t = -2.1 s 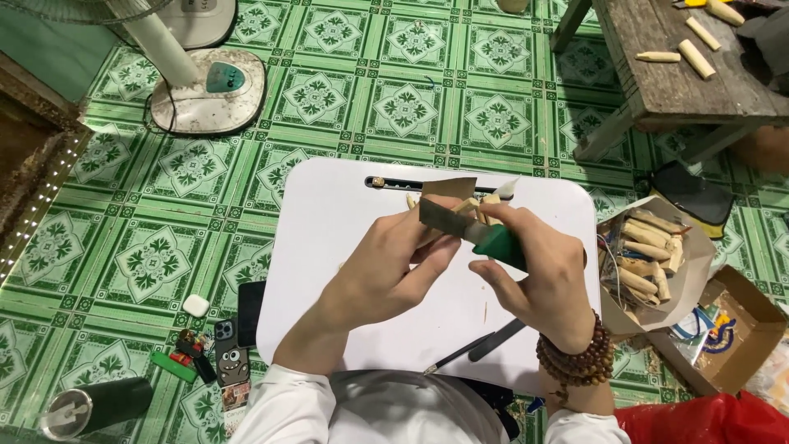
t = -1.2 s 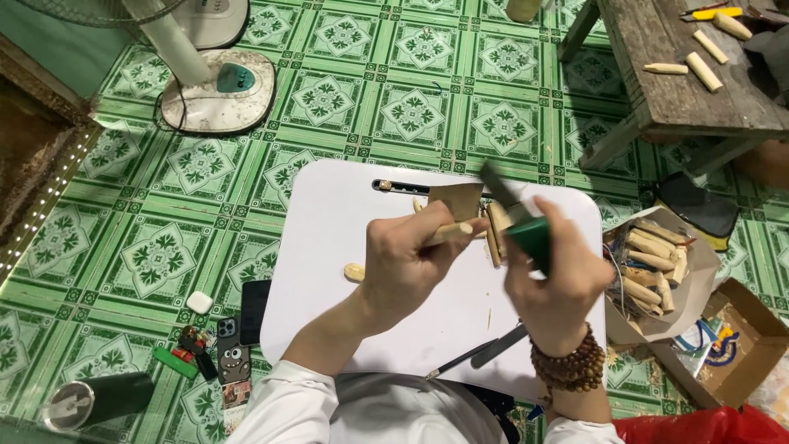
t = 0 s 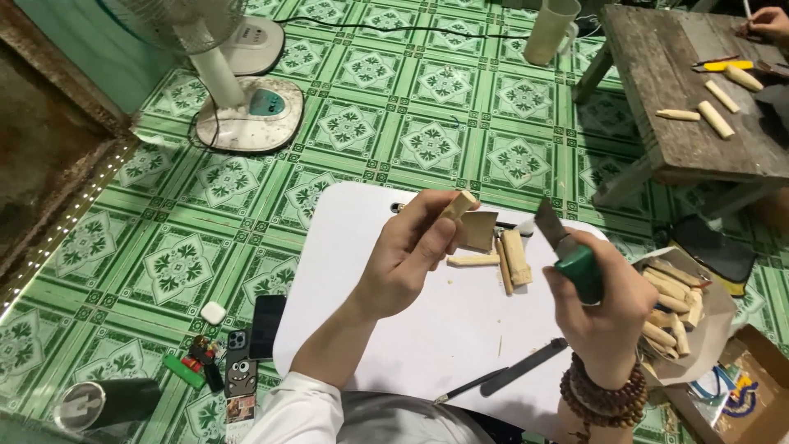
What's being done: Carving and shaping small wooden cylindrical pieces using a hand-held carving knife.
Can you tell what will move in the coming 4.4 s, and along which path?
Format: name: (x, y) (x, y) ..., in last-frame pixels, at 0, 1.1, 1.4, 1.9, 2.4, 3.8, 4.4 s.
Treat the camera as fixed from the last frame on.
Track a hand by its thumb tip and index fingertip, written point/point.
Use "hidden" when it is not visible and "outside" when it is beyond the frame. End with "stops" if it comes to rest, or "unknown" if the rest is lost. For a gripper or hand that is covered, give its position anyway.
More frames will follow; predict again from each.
green-handled carving knife: (571, 255) (520, 265) (532, 260) (519, 260) (518, 254) (517, 263) (561, 257)
pale whittled wooden stick: (452, 212) (484, 241) (468, 241) (481, 232) (479, 232) (487, 236) (461, 248)
left hand: (447, 223)/(470, 208) (493, 265)/(487, 235) (489, 245)/(483, 249) (498, 268)/(501, 218) (497, 248)/(492, 224) (503, 260)/(493, 237) (504, 260)/(460, 261)
right hand: (552, 271)/(568, 240) (518, 278)/(532, 243) (528, 269)/(555, 239) (512, 273)/(532, 237) (509, 266)/(539, 233) (508, 267)/(524, 236) (537, 254)/(573, 228)

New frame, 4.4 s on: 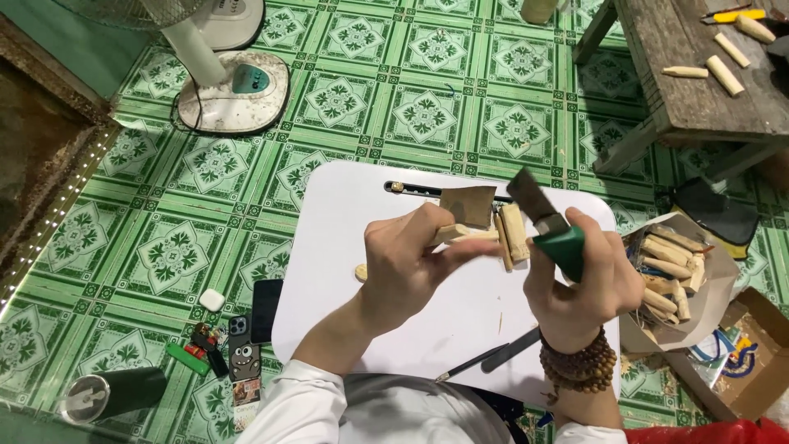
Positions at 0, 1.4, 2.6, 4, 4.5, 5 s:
green-handled carving knife: (557, 237) (559, 237) (557, 232) (535, 244) (503, 256) (497, 236)
pale whittled wooden stick: (450, 233) (456, 245) (473, 215) (463, 217) (471, 219) (469, 196)
left hand: (496, 243)/(449, 247) (496, 247)/(489, 239) (470, 242)/(485, 190) (447, 215)/(492, 193) (449, 223)/(488, 202) (445, 207)/(484, 188)
right hand: (532, 234)/(569, 205) (536, 236)/(573, 210) (557, 255)/(538, 216) (525, 269)/(525, 226) (486, 266)/(505, 234) (478, 249)/(511, 233)

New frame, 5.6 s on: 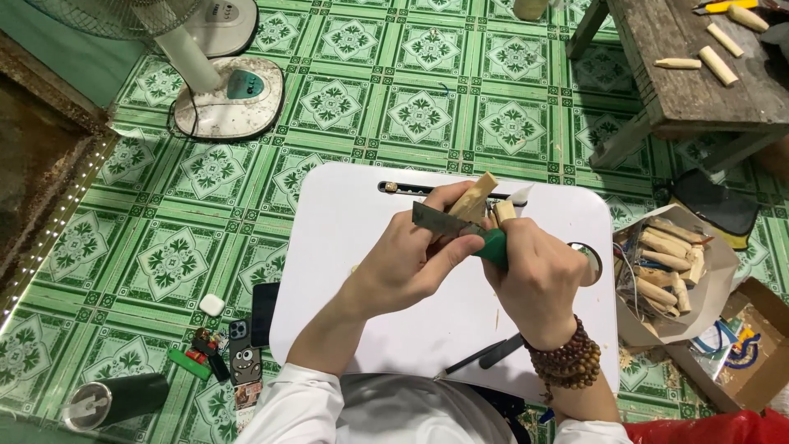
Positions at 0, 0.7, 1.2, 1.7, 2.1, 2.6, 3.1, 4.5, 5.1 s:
green-handled carving knife: (487, 242) (501, 236) (500, 242) (508, 235) (496, 244) (507, 242) (526, 233) (494, 254) (501, 241)
pale whittled wooden stick: (466, 203) (469, 208) (479, 208) (468, 209) (469, 211) (471, 214) (455, 222) stops
left hand: (477, 237)/(484, 193) (483, 242)/(471, 207) (491, 243)/(484, 201) (494, 239)/(475, 215) (494, 248)/(482, 219) (499, 244)/(473, 227) (507, 242)/(448, 236) (484, 261)/(466, 239) (486, 246)/(463, 240)
right hand: (482, 228)/(502, 235) (497, 218)/(513, 239) (497, 226)/(513, 245) (509, 215)/(519, 241) (486, 234)/(507, 248) (509, 220)/(519, 244) (528, 209)/(534, 239) (482, 265)/(496, 238) (487, 260)/(505, 223)

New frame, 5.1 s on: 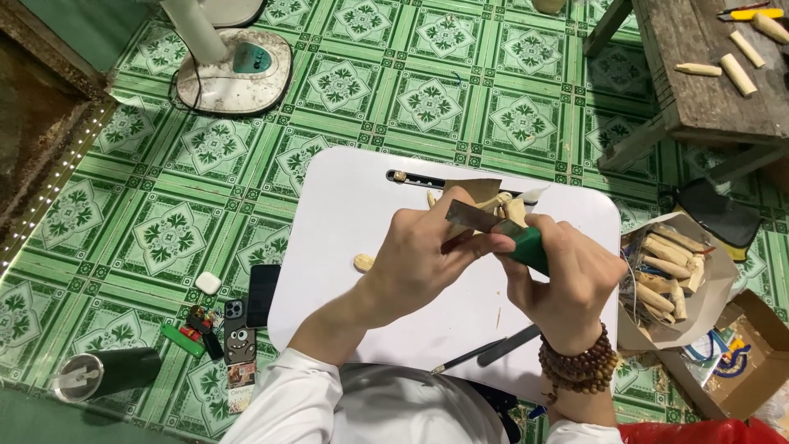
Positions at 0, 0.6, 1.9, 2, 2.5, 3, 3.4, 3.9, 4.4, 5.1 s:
green-handled carving knife: (518, 237) (514, 244) (520, 246) (523, 251) (516, 256) (510, 247) (509, 244) (520, 235) (516, 243) (516, 237)
pale whittled wooden stick: (475, 210) (478, 210) (483, 210) (485, 215) (486, 222) (488, 213) (489, 212) (492, 215) stops
left hand: (505, 241)/(481, 233) (518, 256)/(483, 244) (516, 257)/(485, 240) (518, 260)/(487, 241) (513, 268)/(481, 242) (520, 267)/(483, 241) (523, 264)/(485, 238) (522, 260)/(486, 241) (534, 263)/(492, 239) (539, 258)/(481, 251)
right hand: (503, 255)/(523, 219) (503, 259)/(514, 224) (508, 258)/(520, 219) (509, 264)/(518, 225) (500, 270)/(523, 240) (511, 223)/(532, 246) (502, 235)/(530, 241) (512, 236)/(530, 231) (503, 242)/(533, 236) (515, 225)/(532, 232)

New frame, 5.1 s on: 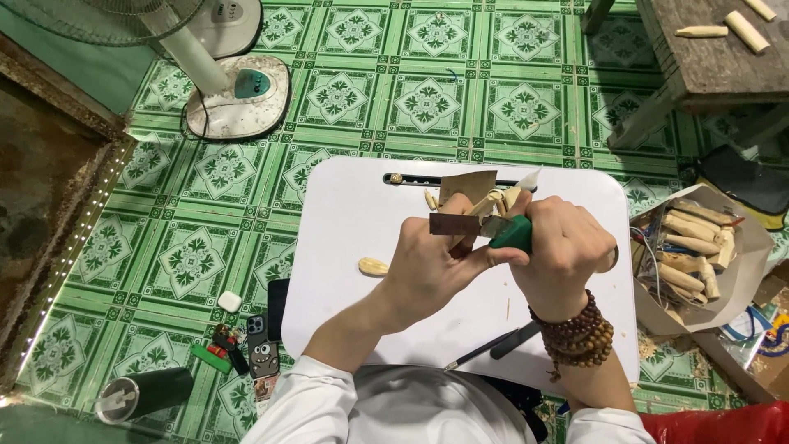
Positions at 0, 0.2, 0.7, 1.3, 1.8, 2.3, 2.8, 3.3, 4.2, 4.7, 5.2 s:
green-handled carving knife: (507, 231) (519, 226) (533, 220) (501, 231) (491, 230) (493, 230) (494, 219) (495, 221) (495, 220) (516, 203) (499, 224)
pale whittled wooden stick: (477, 211) (482, 218) (460, 210) (467, 197) (464, 195) (465, 197) (468, 190) (464, 189) (471, 194) (459, 204) (469, 195)
left hand: (524, 251)/(466, 249) (524, 249)/(470, 252) (475, 219)/(488, 221) (501, 249)/(481, 218) (502, 257)/(472, 218) (508, 254)/(468, 216) (508, 239)/(463, 224) (507, 245)/(459, 220) (506, 246)/(491, 204) (506, 237)/(475, 211) (490, 238)/(497, 210)
right hand: (501, 219)/(525, 225) (518, 204)/(534, 219) (504, 235)/(526, 195) (492, 248)/(503, 200) (500, 253)/(500, 189) (488, 243)/(506, 192) (480, 235)/(516, 198) (481, 241)/(509, 197) (483, 231)/(520, 189) (502, 229)/(531, 181) (495, 243)/(505, 201)

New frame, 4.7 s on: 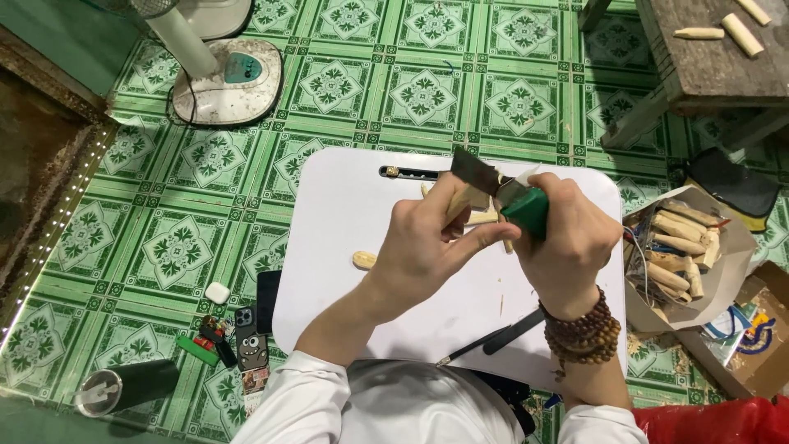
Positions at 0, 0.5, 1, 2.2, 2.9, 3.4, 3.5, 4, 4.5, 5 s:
green-handled carving knife: (519, 201) (502, 222) (504, 217) (503, 221) (542, 216) (501, 226) (500, 225) (515, 218) (505, 221) (505, 224)
pale whittled wooden stick: (462, 201) (473, 192) (471, 192) (466, 191) (443, 192) (462, 193) (463, 192) (440, 202) (466, 192) (471, 194)
left hand: (510, 236)/(478, 208) (494, 237)/(501, 208) (489, 222)/(486, 195) (497, 217)/(470, 217) (485, 225)/(449, 222) (491, 233)/(472, 224) (489, 230)/(468, 222) (500, 218)/(461, 219) (489, 234)/(490, 196) (501, 229)/(473, 215)
right hand: (505, 227)/(534, 179) (498, 242)/(508, 199) (496, 241)/(523, 194) (492, 242)/(512, 187) (524, 241)/(543, 183) (491, 246)/(502, 195) (493, 245)/(506, 192) (498, 240)/(535, 185) (503, 247)/(516, 193) (495, 248)/(504, 190)

